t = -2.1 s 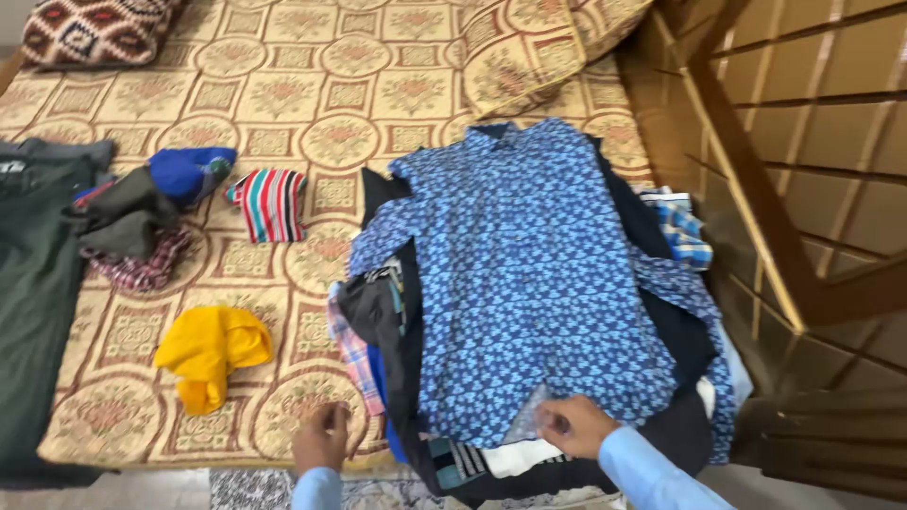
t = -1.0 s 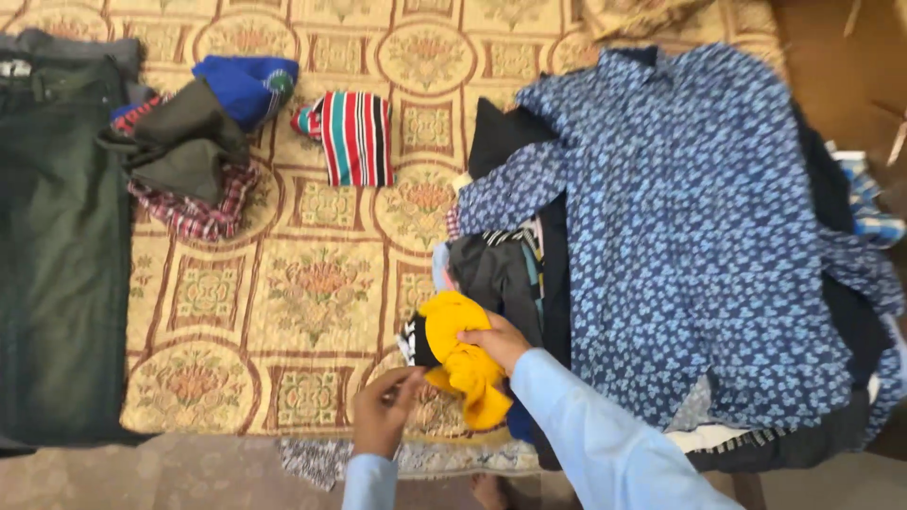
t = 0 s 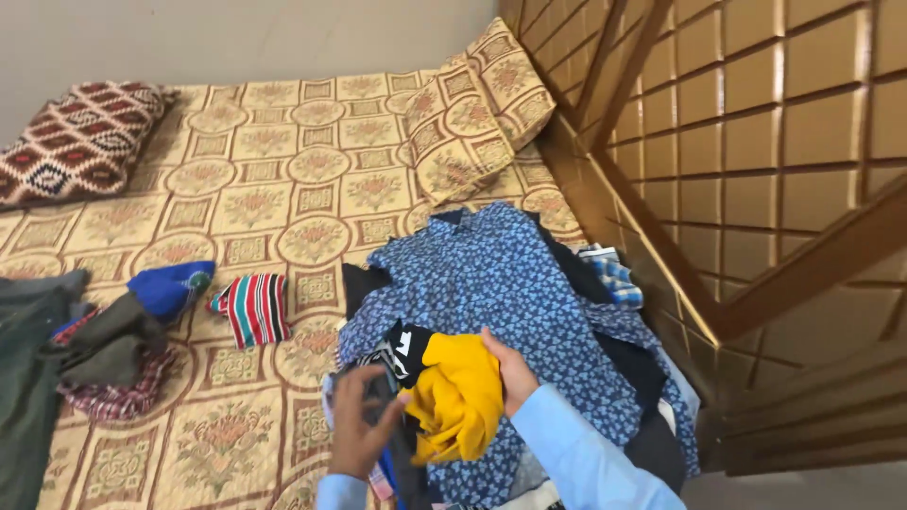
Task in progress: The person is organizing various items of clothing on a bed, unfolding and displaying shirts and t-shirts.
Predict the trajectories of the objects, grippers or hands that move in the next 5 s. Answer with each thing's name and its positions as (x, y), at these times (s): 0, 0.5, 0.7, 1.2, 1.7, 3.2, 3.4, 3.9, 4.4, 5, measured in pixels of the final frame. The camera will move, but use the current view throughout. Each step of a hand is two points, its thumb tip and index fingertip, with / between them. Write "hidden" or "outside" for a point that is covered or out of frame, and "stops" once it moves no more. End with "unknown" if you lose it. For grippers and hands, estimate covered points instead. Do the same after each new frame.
yellow Los Angeles t-shirt: (451, 390) (509, 357) (511, 358) (522, 360) (521, 352) (521, 329) (535, 317) (511, 278) (522, 316) (527, 301)
left hand: (401, 401)/(375, 373) (471, 367)/(470, 362) (466, 344)/(463, 339) (461, 278)/(461, 273) (505, 324)/(493, 289) (443, 280)/(429, 278) (441, 278)/(445, 248) (438, 296)/(421, 287) (456, 301)/(455, 266) (459, 334)/(470, 282)
right hand: (483, 329)/(446, 344) (538, 300)/(508, 302) (538, 296)/(515, 305) (542, 306)/(559, 268) (537, 277)/(536, 276) (582, 282)/(579, 252) (597, 254)/(573, 235) (574, 269)/(571, 234) (603, 251)/(570, 232) (596, 262)/(572, 249)

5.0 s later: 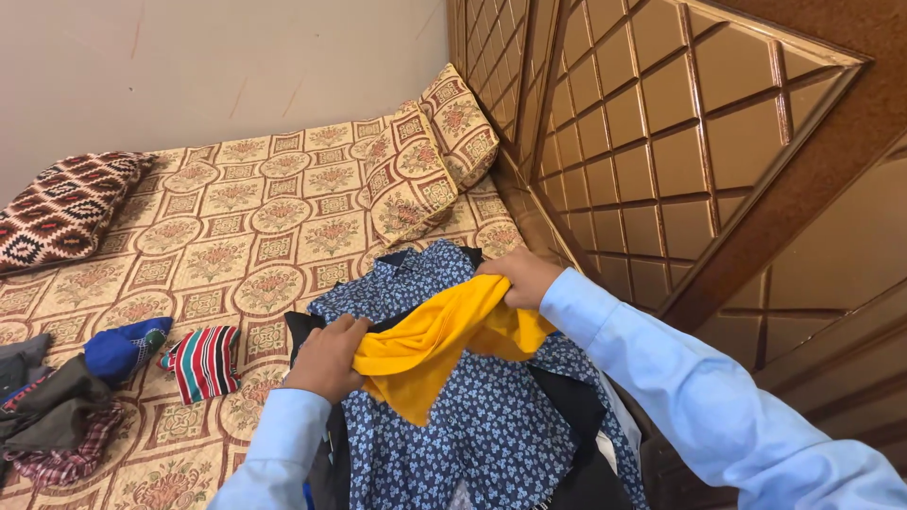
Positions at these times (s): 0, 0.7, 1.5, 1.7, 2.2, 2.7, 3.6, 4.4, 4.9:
yellow Los Angeles t-shirt: (437, 336) (411, 255) (412, 337) (417, 349) (421, 377) (410, 390) (406, 342) (423, 330) (403, 318)
left hand: (370, 374)/(376, 321) (339, 276)/(331, 253) (350, 465)/(358, 443) (347, 486)/(359, 466) outside outside (323, 314)/(311, 306) (278, 309)/(274, 310) (240, 323)/(233, 316)
right hand: (503, 292)/(478, 281) (463, 232)/(452, 206) (509, 389)/(491, 374) (521, 394)/(505, 381) (570, 436)/(543, 432) (540, 493)/(542, 483) (446, 269)/(456, 268) (497, 244)/(502, 249) (490, 220)/(485, 215)

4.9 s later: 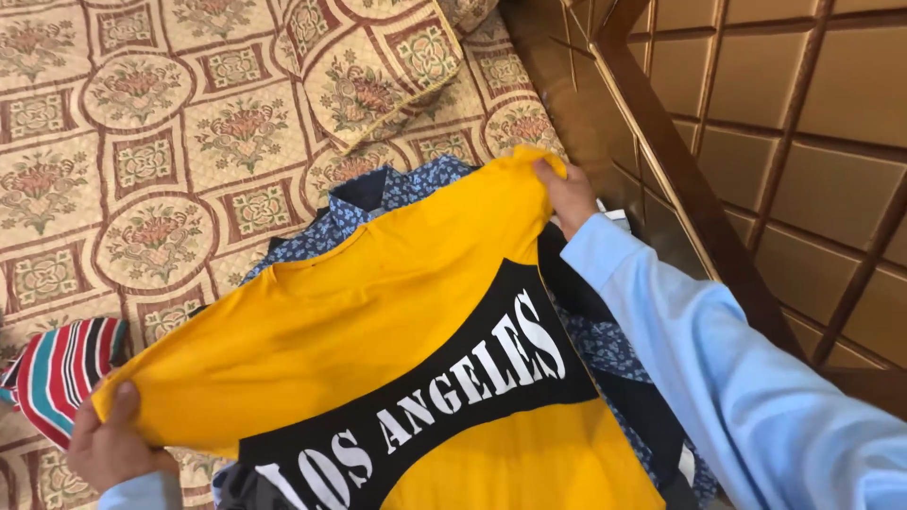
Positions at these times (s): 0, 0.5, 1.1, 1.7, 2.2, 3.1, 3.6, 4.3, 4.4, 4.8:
yellow Los Angeles t-shirt: (411, 368) (432, 378) (425, 362) (433, 387) stops
red, teal and black striped polo shirt: (64, 371) (64, 371) (64, 371) (64, 371) (64, 371) (64, 371) (105, 393) (118, 500) outside outside
left hand: (132, 394)/(116, 379) (258, 348)/(243, 334) (297, 312)/(256, 282) (288, 280)/(247, 260) (342, 342)/(278, 318) (99, 464)/(78, 462) (94, 440)/(97, 419) outside outside outside
right hand: (534, 170)/(522, 157) (501, 224)/(513, 211) (424, 229)/(429, 210) (427, 194)/(441, 139) (489, 256)/(494, 196) (235, 403)/(260, 360) (84, 449)/(149, 418) outside/(59, 506) outside outside

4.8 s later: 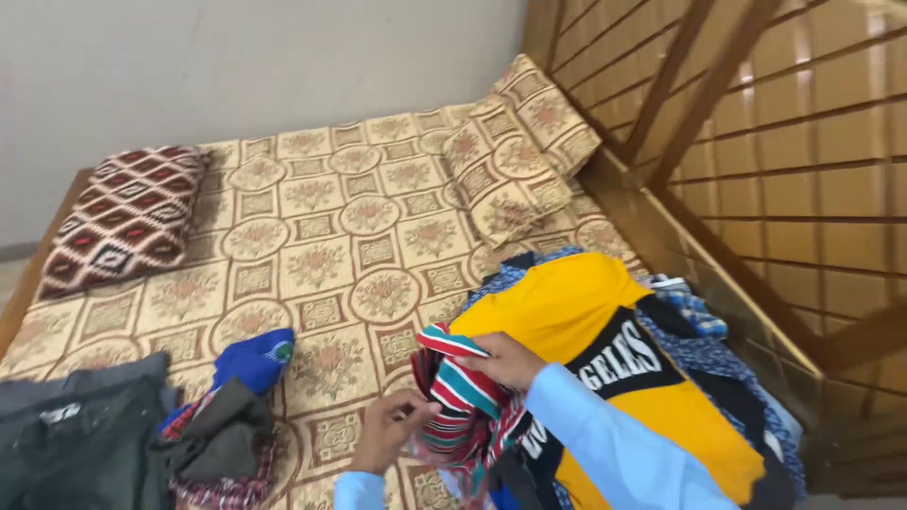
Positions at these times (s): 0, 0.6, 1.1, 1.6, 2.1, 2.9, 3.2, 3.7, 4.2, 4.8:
red, teal and black striped polo shirt: (461, 397) (476, 354) (481, 347) (437, 361) (387, 366) (430, 369) (447, 330) (521, 288) (543, 273) (520, 242)
left hand: (437, 411)/(427, 419) (444, 365)/(417, 316) (398, 311)/(403, 314) (368, 291)/(386, 295) (344, 284)/(365, 287) (338, 337)/(340, 327) (327, 308)/(332, 298) (451, 298)/(433, 264) (436, 305)/(434, 282) (357, 190)/(365, 182)
right hand: (458, 362)/(454, 358) (476, 287)/(460, 291) (511, 253)/(499, 280) (487, 272)/(489, 286) (379, 349)/(388, 351) (535, 312)/(535, 279) (588, 277)/(579, 260) (556, 200)/(544, 212) (643, 169)/(630, 174) (711, 107)/(696, 118)

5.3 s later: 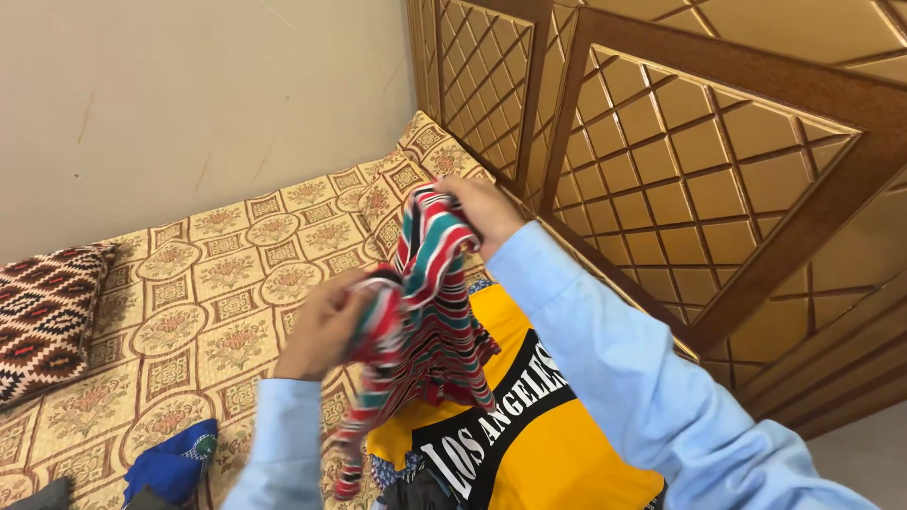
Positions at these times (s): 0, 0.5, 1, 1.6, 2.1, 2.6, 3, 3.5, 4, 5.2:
red, teal and black striped polo shirt: (422, 312) (449, 321) (452, 323) (529, 295) (548, 306) (536, 326) (542, 314) (550, 311) (535, 302) (488, 344)
left hand: (370, 286)/(383, 285) (404, 282)/(416, 292) (423, 265)/(423, 253) (466, 260)/(473, 239) (507, 280)/(505, 259) (481, 313)/(484, 299) (495, 308)/(500, 279) (495, 305)/(499, 281) (504, 295)/(497, 277) (475, 402)/(483, 388)
right hand: (439, 183)/(427, 191) (412, 280)/(401, 259) (454, 265)/(429, 253) (567, 281)/(559, 241) (601, 275)/(578, 261) (578, 276)/(560, 265) (572, 265)/(551, 246) (594, 272)/(571, 260) (581, 270)/(567, 260) (558, 339)/(549, 338)

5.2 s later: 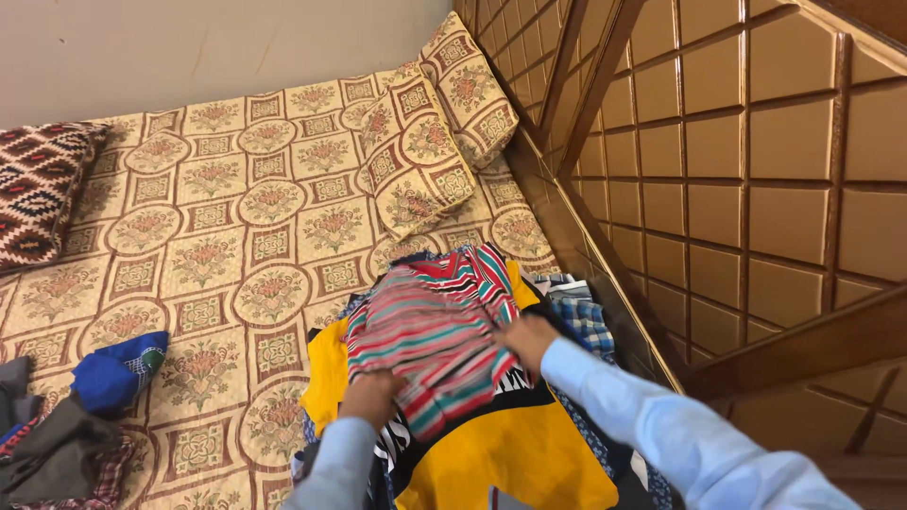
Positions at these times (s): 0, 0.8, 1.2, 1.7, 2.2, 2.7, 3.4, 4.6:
red, teal and black striped polo shirt: (429, 333) (453, 393) (471, 398) (460, 384) (465, 393) (470, 376) (459, 368) (454, 362)
left hand: (393, 397)/(407, 383) outside/(408, 501) outside (392, 403)/(383, 407) (389, 355)/(340, 331) (356, 319)/(347, 330) (300, 336)/(297, 329) (275, 349)/(281, 349)
right hand: (508, 347)/(499, 344) (612, 456)/(565, 440) outside/(587, 498) (552, 412)/(545, 407) (503, 298)/(515, 273) (505, 272)/(530, 267) (513, 267)/(519, 260) (550, 249)/(544, 243)

